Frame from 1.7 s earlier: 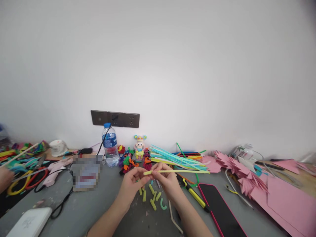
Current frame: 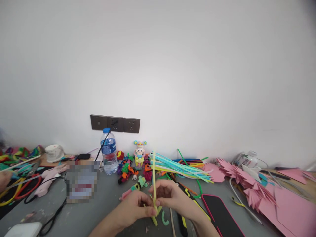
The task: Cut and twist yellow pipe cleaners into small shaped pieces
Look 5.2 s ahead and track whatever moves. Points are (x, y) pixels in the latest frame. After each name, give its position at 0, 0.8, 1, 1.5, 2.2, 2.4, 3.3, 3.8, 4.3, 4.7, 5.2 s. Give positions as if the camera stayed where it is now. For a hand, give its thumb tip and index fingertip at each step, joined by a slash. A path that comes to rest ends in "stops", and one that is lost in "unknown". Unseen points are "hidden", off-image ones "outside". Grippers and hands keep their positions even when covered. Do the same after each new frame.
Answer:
yellow pipe cleaner: (155, 184) (166, 175) (166, 173) (166, 207) (179, 209) (180, 204) (162, 175) (168, 174) (165, 174) (170, 174) (174, 185)
left hand: (160, 210)/(156, 217) (149, 191)/(151, 197) (148, 187)/(149, 187) (146, 182)/(146, 187) (147, 183)/(147, 185) (145, 181)/(145, 183) (158, 205)/(154, 210) (151, 191)/(152, 201) (152, 192)/(151, 200) (151, 189)/(148, 193) (146, 181)/(143, 183)
right hand: (154, 204)/(152, 196) (150, 188)/(152, 189) (153, 181)/(154, 183) (152, 187)/(146, 188) (148, 187)/(148, 190) (149, 188)/(147, 190) (153, 196)/(154, 193) (151, 187)/(154, 188) (156, 189)/(155, 190) (152, 189)/(153, 189) (148, 192)/(152, 194)

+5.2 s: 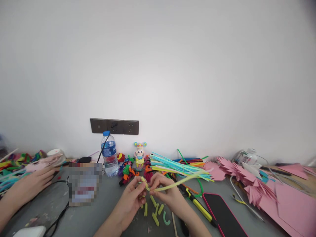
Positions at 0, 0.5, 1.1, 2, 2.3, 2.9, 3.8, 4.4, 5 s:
yellow pipe cleaner: (174, 185) (169, 176) (163, 178) (164, 174) (163, 172) (167, 175) (173, 207) (177, 190) (163, 171)
left hand: (146, 182)/(144, 184) (150, 186)/(147, 187) (157, 204)/(147, 194) (156, 199)/(153, 207) (155, 197)/(153, 205) (151, 189)/(152, 197) (147, 184)/(145, 183) (145, 181)/(144, 181) (149, 183)/(146, 184)
right hand: (149, 192)/(153, 195) (151, 188)/(153, 189) (154, 198)/(154, 198) (150, 193)/(154, 193) (150, 190)/(154, 191) (152, 184)/(154, 186) (151, 187)/(150, 191) (152, 184)/(149, 185) (155, 177)/(152, 181)

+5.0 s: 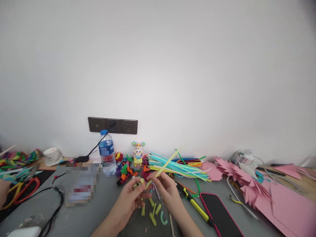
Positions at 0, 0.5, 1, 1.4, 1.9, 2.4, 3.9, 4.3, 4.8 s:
yellow pipe cleaner: (160, 170) (163, 170) (157, 170) (161, 172) (158, 178) (158, 174) (168, 173) (168, 175) (158, 171)
left hand: (147, 183)/(144, 184) (147, 184)/(145, 186) (156, 202)/(144, 200) (152, 190)/(145, 193) (153, 193)/(147, 196) (152, 190)/(148, 194) (151, 190)/(146, 192) (149, 188)/(146, 188) (152, 191)/(149, 194)
right hand: (153, 177)/(149, 181) (154, 179)/(150, 183) (150, 185)/(146, 189) (151, 182)/(146, 183) (152, 194)/(149, 188) (149, 189)/(150, 188) (149, 186)/(150, 185) (149, 187)/(152, 187) (150, 186)/(153, 186)

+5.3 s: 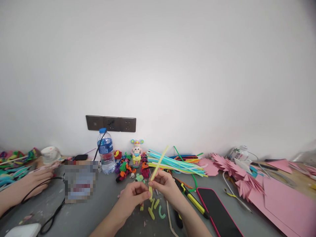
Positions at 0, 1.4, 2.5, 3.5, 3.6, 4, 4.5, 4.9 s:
yellow pipe cleaner: (157, 169) (170, 174) (154, 171) (166, 195) (165, 194) (165, 188) (162, 172) (154, 173)
left hand: (153, 192)/(148, 196) (147, 186)/(146, 189) (148, 188)/(147, 190) (142, 177)/(139, 184) (142, 176)/(139, 183) (143, 178)/(140, 183) (147, 183)/(143, 188) (150, 192)/(149, 197)
right hand: (148, 185)/(152, 184) (147, 182)/(151, 181) (148, 178)/(150, 182) (146, 183)/(146, 189) (145, 184)/(144, 188) (145, 182)/(146, 185) (149, 181)/(149, 186) (146, 189)/(149, 192)

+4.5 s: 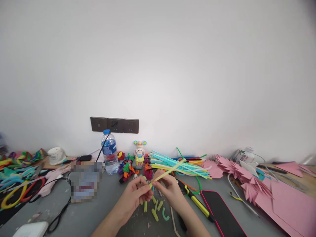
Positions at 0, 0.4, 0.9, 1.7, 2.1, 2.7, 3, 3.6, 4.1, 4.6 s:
yellow pipe cleaner: (165, 174) (158, 174) (154, 174) (166, 196) (159, 201) (163, 184) (157, 187) (154, 179) (158, 178) (152, 186)
left hand: (151, 185)/(147, 189) (154, 193)/(153, 198) (155, 193)/(149, 197) (149, 182)/(145, 191) (144, 178)/(144, 183) (150, 190)/(146, 196) (153, 206)/(151, 206) (151, 195)/(146, 199) (150, 186)/(145, 194) (144, 179)/(145, 178)
right hand: (152, 182)/(153, 187) (150, 190)/(153, 193) (149, 187)/(152, 190) (150, 186)/(152, 192) (148, 188)/(144, 187) (151, 188)/(149, 190) (148, 200)/(147, 200) (149, 189)/(149, 193) (151, 183)/(150, 187) (149, 185)/(142, 184)

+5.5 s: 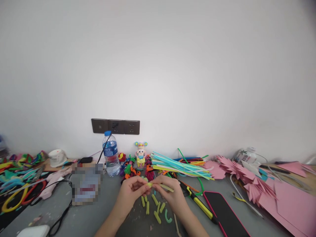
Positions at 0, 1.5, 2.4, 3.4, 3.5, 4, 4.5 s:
left hand: (150, 185)/(148, 188) (155, 189)/(148, 195) (157, 191)/(153, 196) (154, 189)/(153, 193) (154, 187)/(153, 193) (150, 182)/(150, 187) (153, 184)/(153, 188)
right hand: (152, 184)/(149, 186) (152, 187)/(154, 189) (155, 187)/(156, 190) (153, 183)/(157, 187) (154, 182)/(157, 186) (152, 185)/(150, 189) (154, 179)/(156, 184)

